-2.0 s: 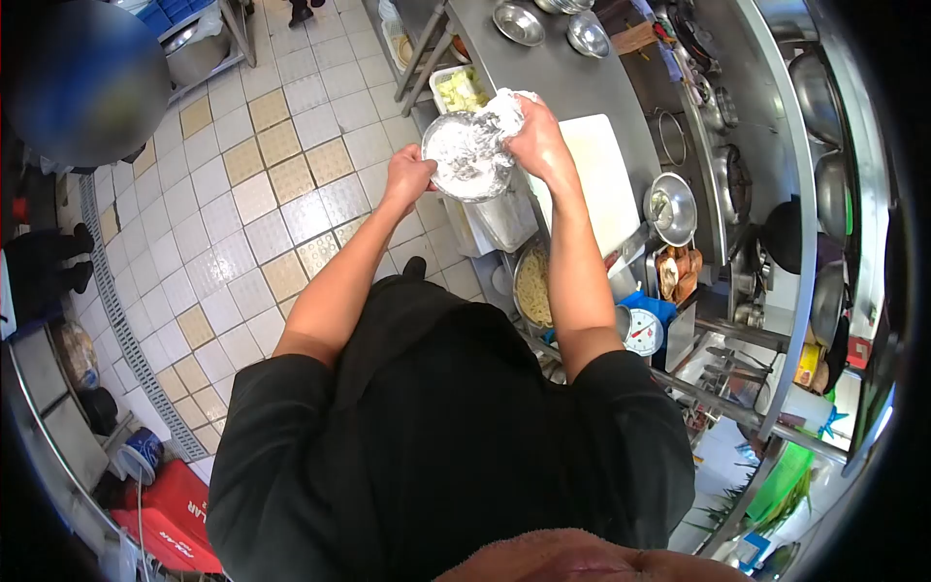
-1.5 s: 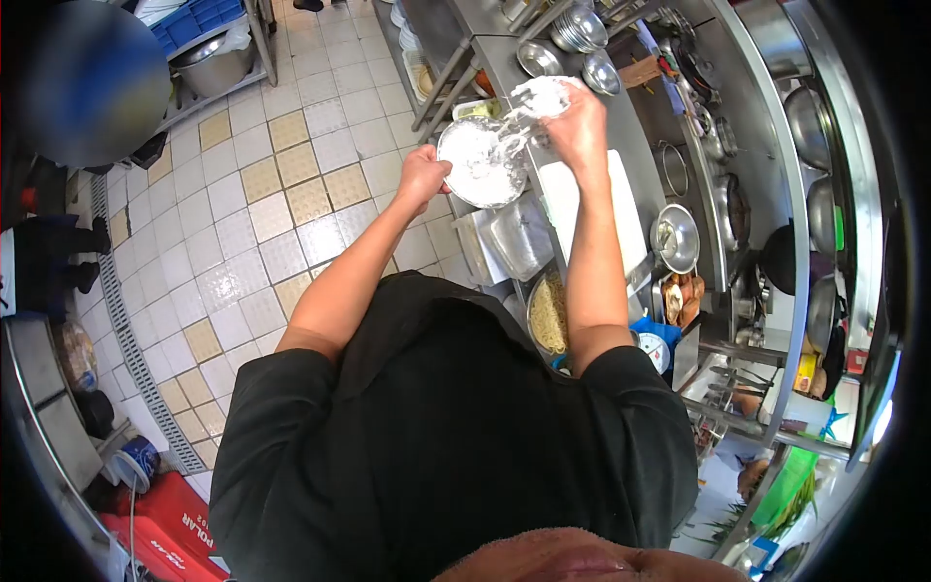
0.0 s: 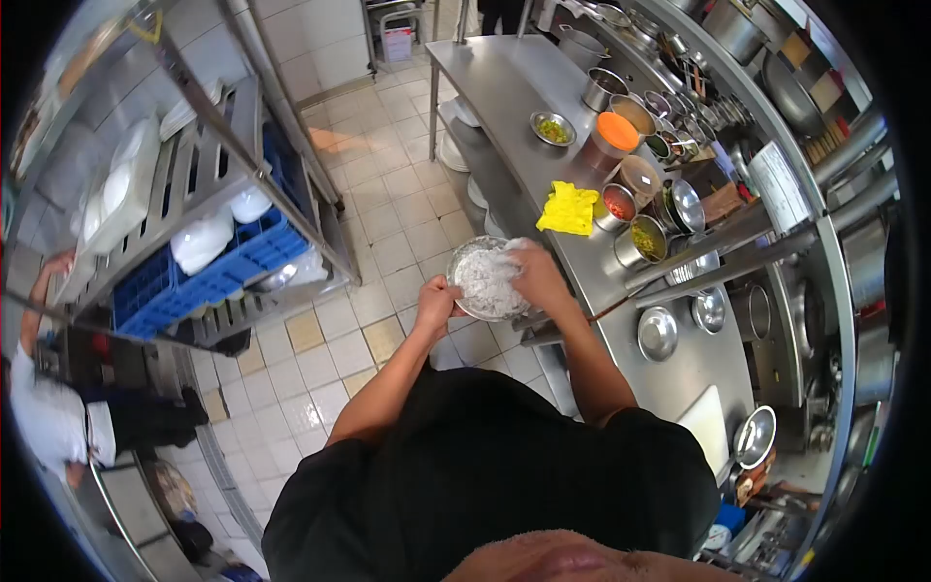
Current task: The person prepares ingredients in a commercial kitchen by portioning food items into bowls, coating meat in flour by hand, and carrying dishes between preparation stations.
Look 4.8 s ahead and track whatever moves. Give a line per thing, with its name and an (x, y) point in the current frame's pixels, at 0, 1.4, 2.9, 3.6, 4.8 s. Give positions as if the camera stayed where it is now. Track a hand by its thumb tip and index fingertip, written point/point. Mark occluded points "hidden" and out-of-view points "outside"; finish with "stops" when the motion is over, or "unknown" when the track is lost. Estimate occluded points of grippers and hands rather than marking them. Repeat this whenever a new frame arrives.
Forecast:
steel bowl of floured meat: (489, 278) (376, 32) outside hidden hidden
flour-dusted plastic wrap: (512, 259) (427, 34) (427, 15) (364, 30) (345, 115)
left hand: (460, 289)/(452, 291) (362, 43)/(360, 43) outside outside (444, 34)/(450, 37)
right hand: (511, 277)/(506, 255) (422, 37)/(424, 35) (424, 15)/(431, 16) (363, 29)/(362, 32) (348, 114)/(353, 118)

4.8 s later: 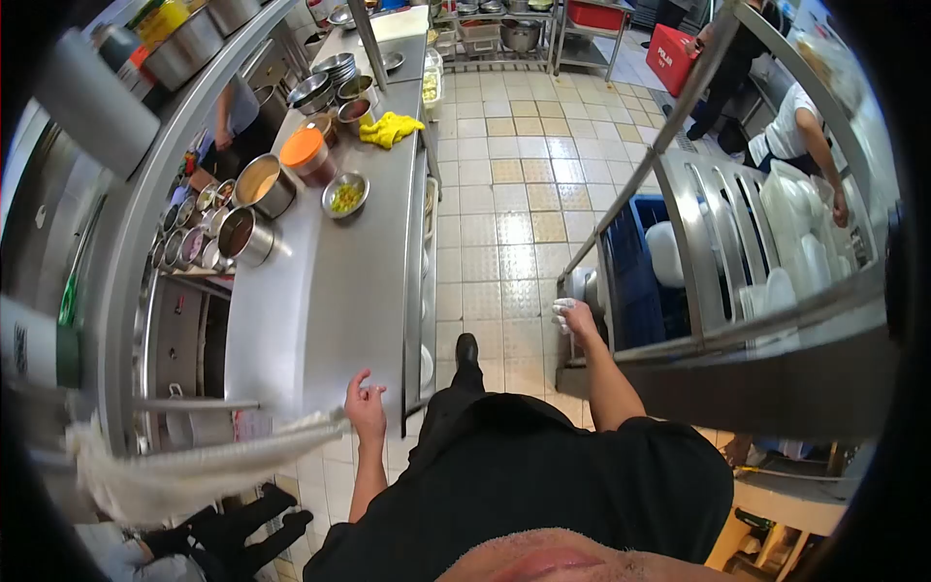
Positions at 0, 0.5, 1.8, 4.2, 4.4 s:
flour-dusted plastic wrap: (563, 313) (568, 198) (534, 49) (466, 8) (462, 8)
left hand: (373, 387)/(366, 372) (430, 143)/(431, 132) (359, 56)/(350, 59) outside outside
right hand: (558, 309)/(553, 304) (566, 200)/(560, 195) (531, 44)/(528, 47) (465, 7)/(463, 10) (461, 8)/(460, 11)

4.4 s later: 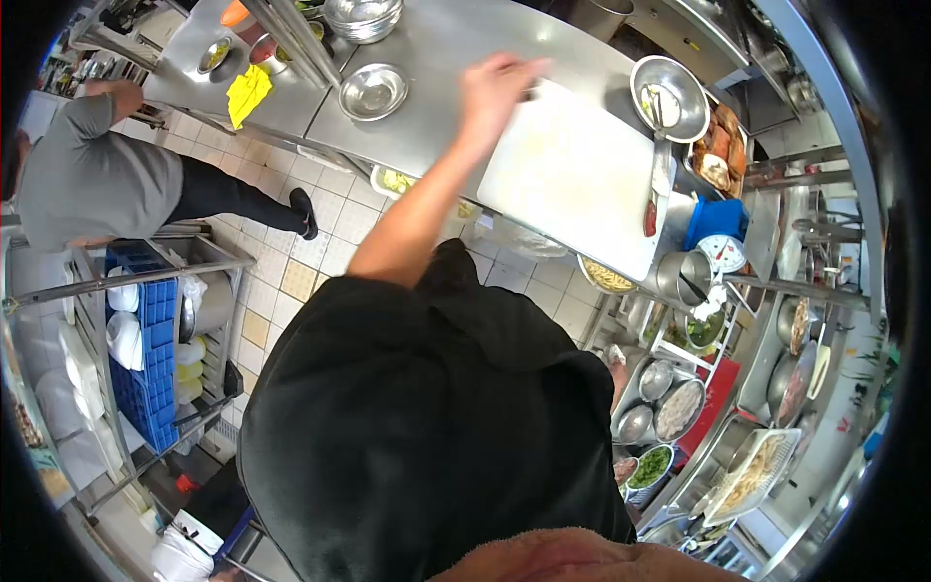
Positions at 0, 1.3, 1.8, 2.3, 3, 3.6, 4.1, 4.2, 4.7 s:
flour-dusted plastic wrap: (614, 356) (612, 339) (618, 338) (609, 350) (597, 367) (534, 425) (424, 430) (407, 424) (391, 432)
large steel bowl with vegetable scraps: (671, 99) (671, 99) (671, 99) (671, 99) (671, 99) (671, 99) (666, 104) (651, 97) (555, 43)
handful of dark food pieces: (527, 93) (381, 87) (384, 81) (388, 73) (388, 73) hidden hidden hidden hidden
left hand: (544, 64)/(530, 74) (367, 91)/(364, 91) outside (881, 195)/(868, 153) (388, 86)/(388, 95) (618, 107)/(627, 91) (619, 105)/(620, 91) (604, 97)/(606, 85) (525, 72)/(528, 62)
right hand: (613, 355)/(611, 348) (611, 339)/(617, 337) (612, 334)/(612, 331) (598, 351)/(597, 346) (598, 364)/(595, 360) (541, 421)/(538, 418) (433, 432)/(432, 427) (414, 426)/(412, 422) (396, 440)/(399, 434)

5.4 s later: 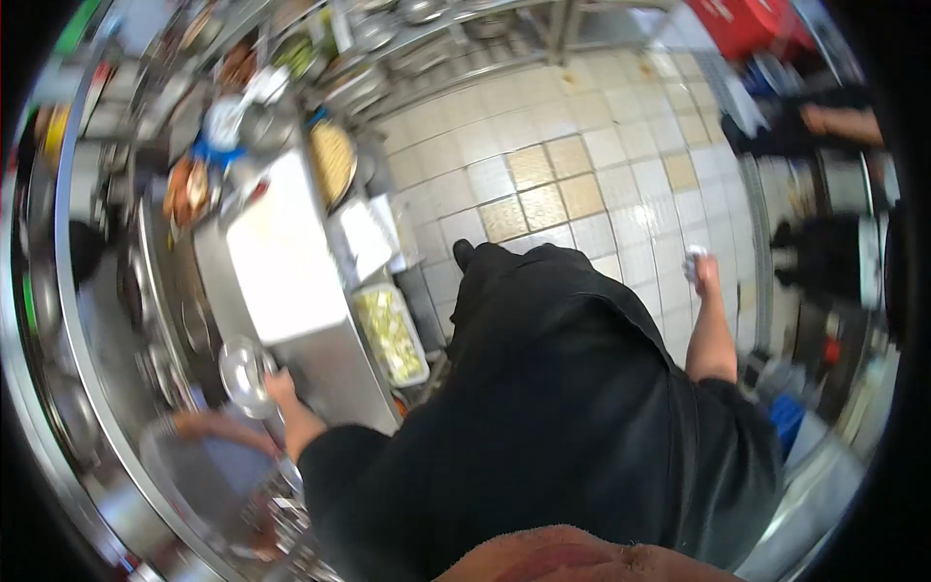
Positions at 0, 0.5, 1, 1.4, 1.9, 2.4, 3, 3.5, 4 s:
flour-dusted plastic wrap: (694, 263) (687, 277) (660, 345) (582, 395) (675, 324) (756, 250) (783, 109) (768, 25) outside
large steel bowl with vegetable scraps: (247, 375) hidden hidden hidden hidden (281, 320) (281, 320) hidden hidden
left hand: (285, 367)/(271, 372) (235, 286)/(220, 288) (529, 126)/(539, 111) (474, 164)/(469, 158) (577, 106)/(568, 93) (654, 54)/(645, 48) outside outside outside
right hand: (693, 255)/(689, 253) (686, 274)/(683, 274) (659, 342)/(658, 341) (593, 388)/(588, 388) (685, 316)/(682, 309) (759, 243)/(754, 239) (781, 107)/(776, 106) (765, 19)/(761, 19) outside

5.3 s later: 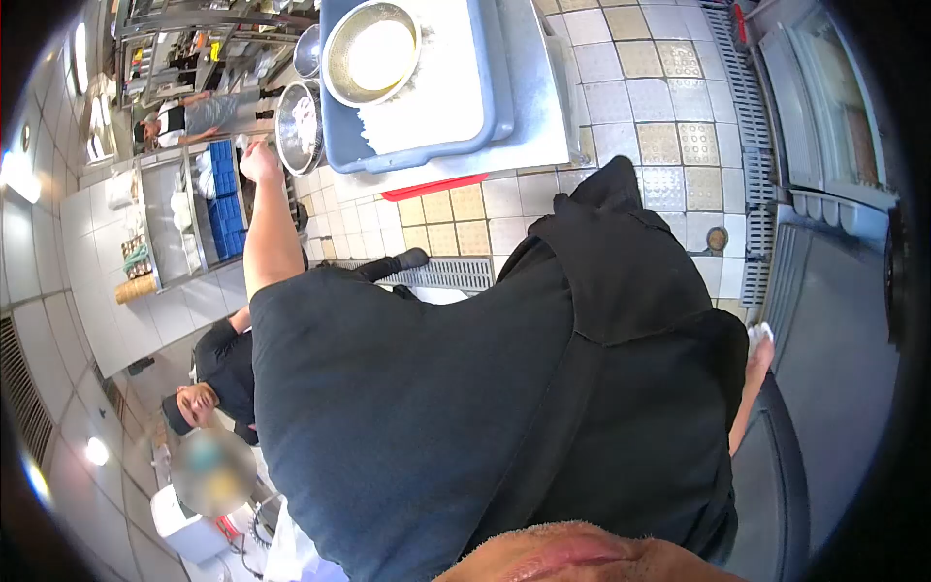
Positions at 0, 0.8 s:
flour-dusted plastic wrap: (758, 339) (819, 163)
left hand: (260, 139)/(255, 138) outside
right hand: (765, 330)/(762, 321) (819, 149)/(814, 148)

